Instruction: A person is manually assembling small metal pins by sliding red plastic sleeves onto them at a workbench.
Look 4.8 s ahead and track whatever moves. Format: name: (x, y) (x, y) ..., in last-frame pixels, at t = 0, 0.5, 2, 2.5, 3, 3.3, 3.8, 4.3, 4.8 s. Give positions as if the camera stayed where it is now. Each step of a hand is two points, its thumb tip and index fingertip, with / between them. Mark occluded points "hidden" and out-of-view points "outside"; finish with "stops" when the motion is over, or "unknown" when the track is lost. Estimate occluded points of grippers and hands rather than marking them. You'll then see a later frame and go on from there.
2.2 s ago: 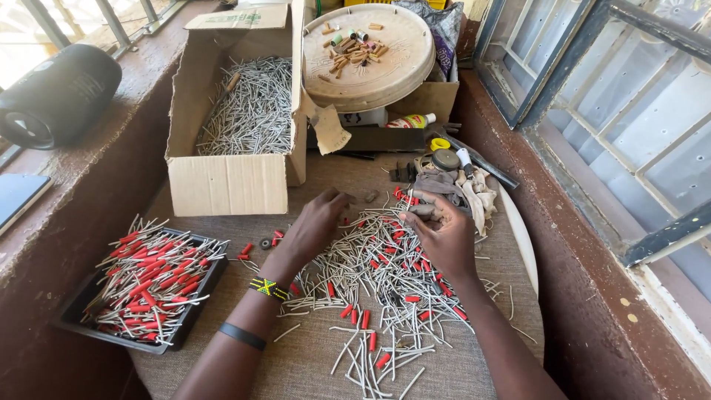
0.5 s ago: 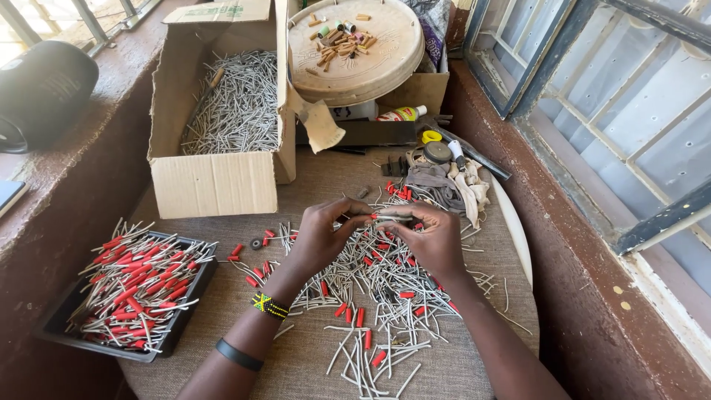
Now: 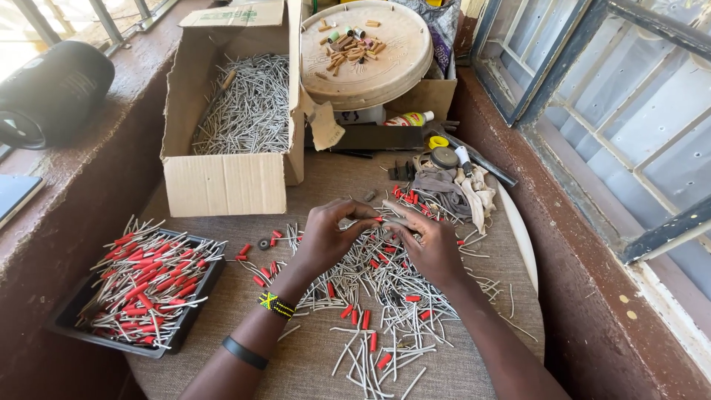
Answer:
red plastic sleeve: (379, 220) (367, 215) hidden hidden hidden hidden (359, 232) (364, 233) (369, 232)
left hand: (378, 221)/(377, 215) (368, 219)/(369, 211) (291, 242)/(308, 221) (310, 230)/(327, 218) (346, 230)/(357, 229) (357, 235)/(364, 233) (360, 239)/(365, 228) (367, 238)/(369, 212) (368, 234)/(370, 217)
right hand: (393, 229)/(385, 206) (387, 233)/(382, 217) (399, 231)/(395, 224) (386, 242)/(379, 236) (395, 241)/(388, 236) (390, 241)/(381, 238) (381, 253)/(374, 246) (393, 234)/(388, 223) (394, 232)/(389, 221)

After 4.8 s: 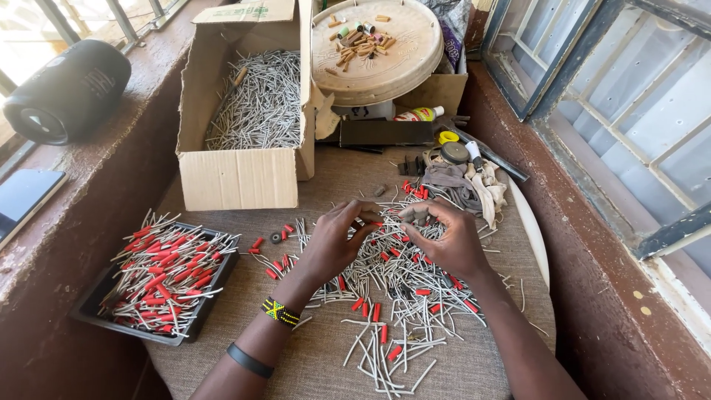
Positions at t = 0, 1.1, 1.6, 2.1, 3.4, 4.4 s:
left hand: (378, 228)/(380, 210) (378, 226)/(373, 204) (383, 229)/(377, 220) (377, 226)/(370, 220) (375, 225)/(364, 209) (376, 225)/(368, 210)
right hand: (404, 226)/(399, 215) (408, 218)/(405, 214) (398, 224)/(392, 225) (399, 227)/(384, 225) (409, 220)/(402, 215) (392, 265)/(393, 258)

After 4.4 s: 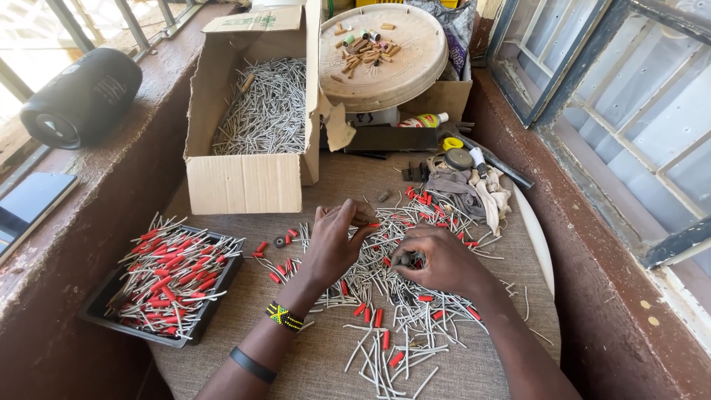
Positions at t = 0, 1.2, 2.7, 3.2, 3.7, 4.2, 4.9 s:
red plastic sleeve: (372, 226) (383, 226) (385, 225) (383, 225) (285, 237) (176, 250) hidden
thin grey metal pin: hidden (397, 225) (393, 221) (391, 223) (209, 227) hidden hidden
left hand: (378, 230)/(371, 216) (386, 231)/(373, 214) (385, 229)/(371, 221) (383, 228)/(365, 227) (200, 238)/(205, 231) (166, 261)/(178, 248) (345, 227)/(365, 221)
right hand: (394, 271)/(396, 263) (411, 220)/(406, 218) (402, 221)/(398, 222) (394, 226)/(392, 227) (398, 222)/(395, 226) (398, 231)/(394, 236) (392, 279)/(384, 246)

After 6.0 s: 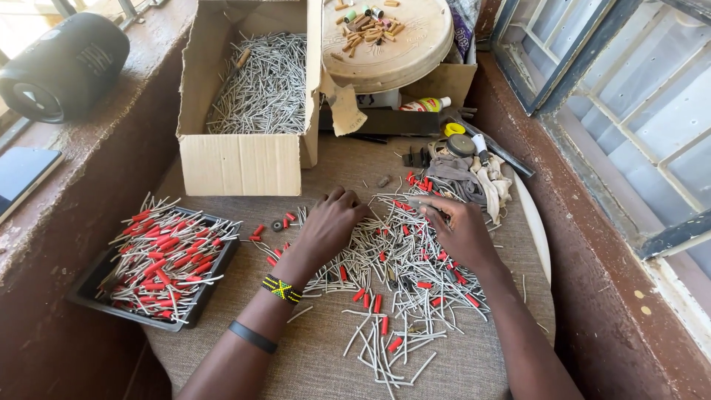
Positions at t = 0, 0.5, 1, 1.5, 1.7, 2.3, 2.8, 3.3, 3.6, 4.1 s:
red plastic sleeve: hidden (354, 217) (366, 214) (382, 209) (387, 212) (397, 218) (393, 215) (388, 209) (388, 209) (395, 210)
thin grey metal pin: hidden hidden hidden hidden hidden hidden hidden hidden (393, 246) (409, 206)
left hand: (347, 215)/(365, 214) (356, 208)/(358, 208) (353, 218)/(353, 212) (383, 211)/(382, 200) (387, 215)/(386, 205) (396, 222)/(397, 212) (391, 220)/(390, 207) (387, 213)/(384, 198) (386, 212)/(383, 197) (391, 216)/(384, 198)
right hand: (425, 212)/(410, 201) (424, 211)/(415, 203) (414, 221)/(404, 216) (421, 210)/(413, 201) (417, 214)/(412, 205) (403, 220)/(400, 205) (413, 215)/(402, 194) (397, 255)/(393, 244) (399, 246)/(392, 240) (416, 208)/(416, 204)

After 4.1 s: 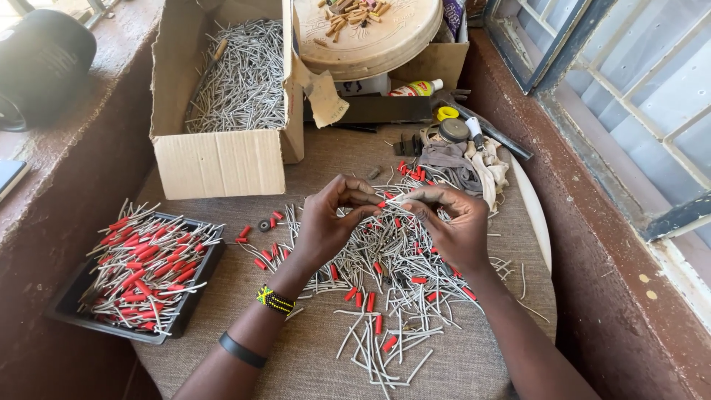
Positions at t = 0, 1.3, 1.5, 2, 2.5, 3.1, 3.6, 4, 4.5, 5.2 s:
left hand: (378, 211)/(370, 193) (387, 208)/(370, 195) (388, 209)/(372, 196) (382, 209)/(372, 204) (373, 205)/(369, 204) (377, 205)/(364, 212) (383, 206)/(363, 204) (382, 210)/(365, 210) (385, 205)/(359, 211) (379, 204)/(353, 200)
right hand: (404, 202)/(403, 198) (408, 194)/(407, 196) (402, 198)/(404, 199) (398, 201)/(401, 199) (396, 201)/(403, 203) (392, 204)/(402, 205) (397, 208)/(408, 207) (392, 213)/(403, 214) (377, 217)/(389, 218) (403, 202)/(406, 195)

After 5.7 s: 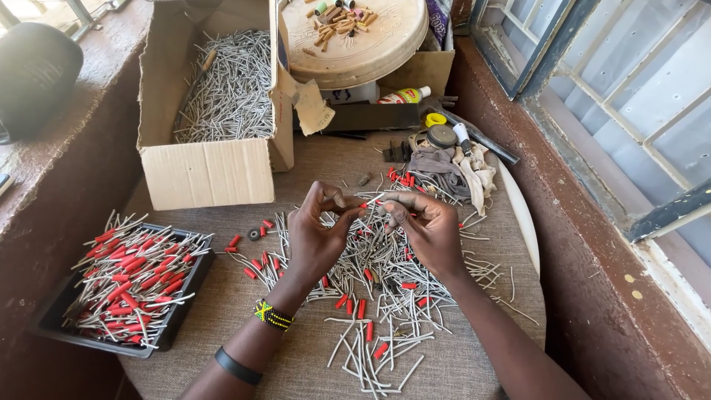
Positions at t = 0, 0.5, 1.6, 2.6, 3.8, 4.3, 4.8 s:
red plastic sleeve: (364, 206) (365, 208) (373, 220) (318, 187) hidden hidden hidden
thin grey metal pin: (375, 199) (376, 202) (384, 214) (328, 175) hidden hidden hidden
left hand: (366, 207)/(342, 205) (369, 210)/(344, 206) (375, 221)/(350, 222) (319, 194)/(323, 171) (335, 222)/(352, 209) (382, 239)/(387, 225) (367, 206)/(372, 198)
right hand: (388, 207)/(384, 197) (387, 209)/(387, 203) (388, 215)/(384, 209) (389, 207)/(392, 188) (418, 191)/(415, 172) (423, 189)/(432, 226) (393, 216)/(389, 213)

